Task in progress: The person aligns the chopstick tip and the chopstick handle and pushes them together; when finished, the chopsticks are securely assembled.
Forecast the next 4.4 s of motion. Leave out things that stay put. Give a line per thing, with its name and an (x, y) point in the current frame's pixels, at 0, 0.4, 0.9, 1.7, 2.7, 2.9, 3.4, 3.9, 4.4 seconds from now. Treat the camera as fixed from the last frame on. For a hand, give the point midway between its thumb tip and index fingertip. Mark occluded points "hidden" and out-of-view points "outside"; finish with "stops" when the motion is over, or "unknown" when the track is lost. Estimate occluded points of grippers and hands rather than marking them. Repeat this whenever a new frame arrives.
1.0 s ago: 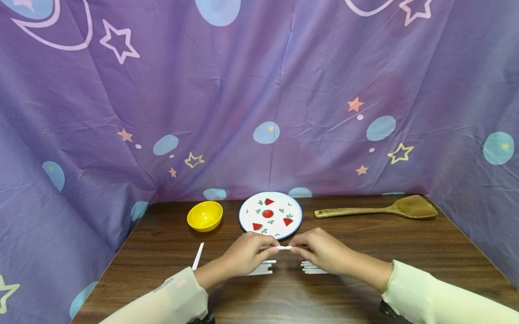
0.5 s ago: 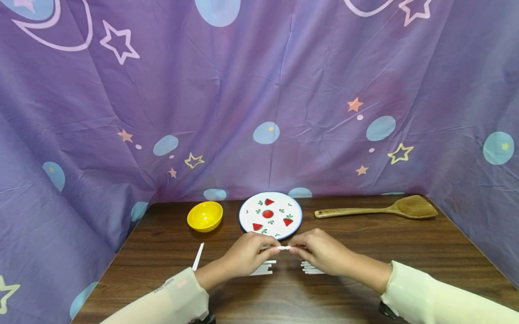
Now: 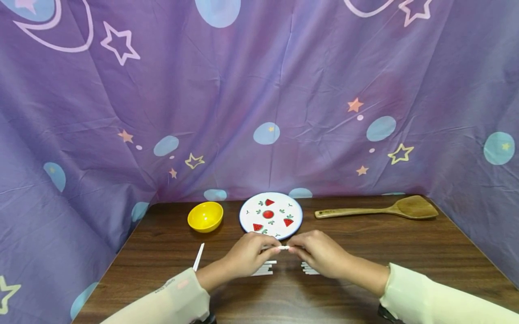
white chopstick handle: (275, 248) (276, 248) (277, 249) (270, 248) (269, 270) (274, 275) (278, 277) (260, 284) (232, 290)
white chopstick tip: (288, 248) (287, 248) (287, 249) (290, 247) (289, 236) (285, 242) (283, 236) (262, 253) (238, 250)
left hand: (288, 247) (289, 247) (290, 248) (288, 248) (285, 257) (289, 258) (291, 254) (272, 258) (248, 266)
right hand: (295, 248) (293, 248) (292, 248) (291, 248) (298, 226) (295, 222) (291, 222) (300, 238) (313, 254)

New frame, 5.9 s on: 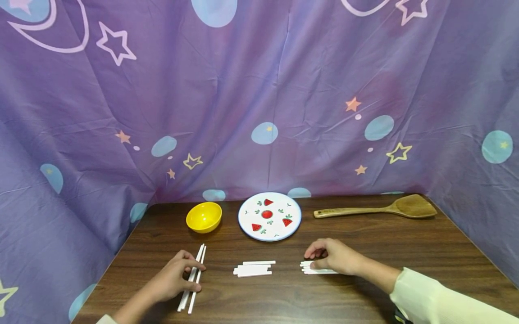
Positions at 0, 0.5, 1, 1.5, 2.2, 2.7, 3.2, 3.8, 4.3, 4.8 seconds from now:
left hand: (214, 276) (212, 275) (214, 272) (235, 261) (262, 257) (268, 259) (269, 261) (268, 261) (268, 258) (275, 252)

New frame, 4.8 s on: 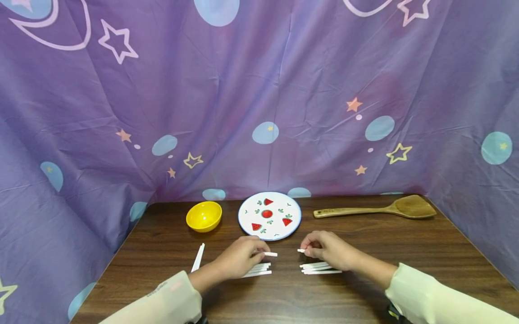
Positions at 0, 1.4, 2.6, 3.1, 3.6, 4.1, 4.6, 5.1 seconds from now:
white chopstick handle: (266, 254) (275, 246) (279, 248) (280, 249) (280, 249) (281, 248) (271, 260) (277, 276)
white chopstick tip: (307, 251) (290, 245) (289, 248) (288, 249) (286, 249) (288, 248) (295, 239) (285, 236)
left hand: (275, 252) (285, 247) (289, 246) (288, 248) (288, 249) (289, 247) (287, 254) (291, 251)
right hand: (309, 249) (296, 246) (294, 246) (293, 247) (292, 247) (293, 246) (301, 232) (291, 222)

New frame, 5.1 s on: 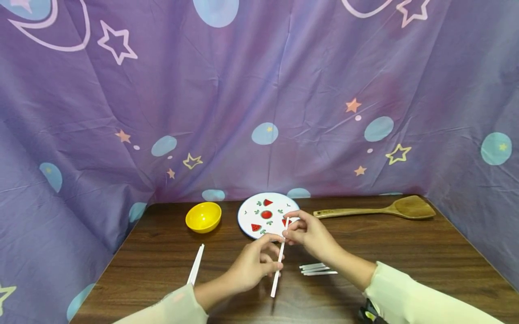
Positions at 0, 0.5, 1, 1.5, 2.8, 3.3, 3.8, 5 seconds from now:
white chopstick handle: (277, 277) (257, 284) (223, 289) (198, 298) (188, 297) (187, 302) (187, 302) hidden
white chopstick tip: (285, 237) (263, 254) (231, 252) (209, 262) (201, 262) stops
left hand: (291, 251) (273, 258) (240, 267) (220, 277) (211, 278) (224, 265) (249, 259) (266, 266)
right hand: (291, 223) (302, 237) (315, 257) (315, 260) (316, 264) stops

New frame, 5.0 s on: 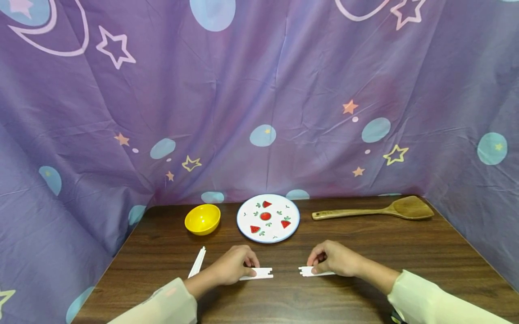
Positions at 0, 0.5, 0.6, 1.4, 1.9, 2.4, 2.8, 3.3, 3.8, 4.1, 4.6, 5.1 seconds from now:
white chopstick handle: (259, 269) (260, 268) (260, 269) (258, 261) (261, 253) (267, 252) (271, 250) (273, 250) (275, 251) stops
white chopstick tip: (307, 268) (307, 267) (307, 268) (308, 258) (304, 252) (297, 250) (291, 250) (287, 250) stops
left hand: (265, 268) (265, 268) (265, 268) (266, 259) (273, 251) (278, 250) (280, 250) (282, 249) (284, 249) stops
right hand: (316, 267) (316, 267) (316, 266) (312, 257) (309, 252) (302, 251) (295, 250) (292, 249) stops

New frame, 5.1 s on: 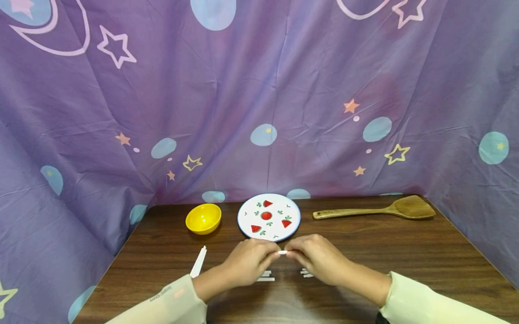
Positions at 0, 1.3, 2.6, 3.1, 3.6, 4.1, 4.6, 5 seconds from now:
white chopstick handle: (277, 253) (269, 285) (196, 301) (192, 301) (189, 301) (188, 302) (187, 311) (187, 311)
white chopstick tip: (285, 252) (280, 245) (211, 263) (206, 266) (202, 265) stops
left hand: (288, 251) (287, 261) (220, 282) (217, 281) (213, 279) (214, 278) (239, 266) (260, 263)
right hand: (292, 251) (295, 228) (313, 264) stops

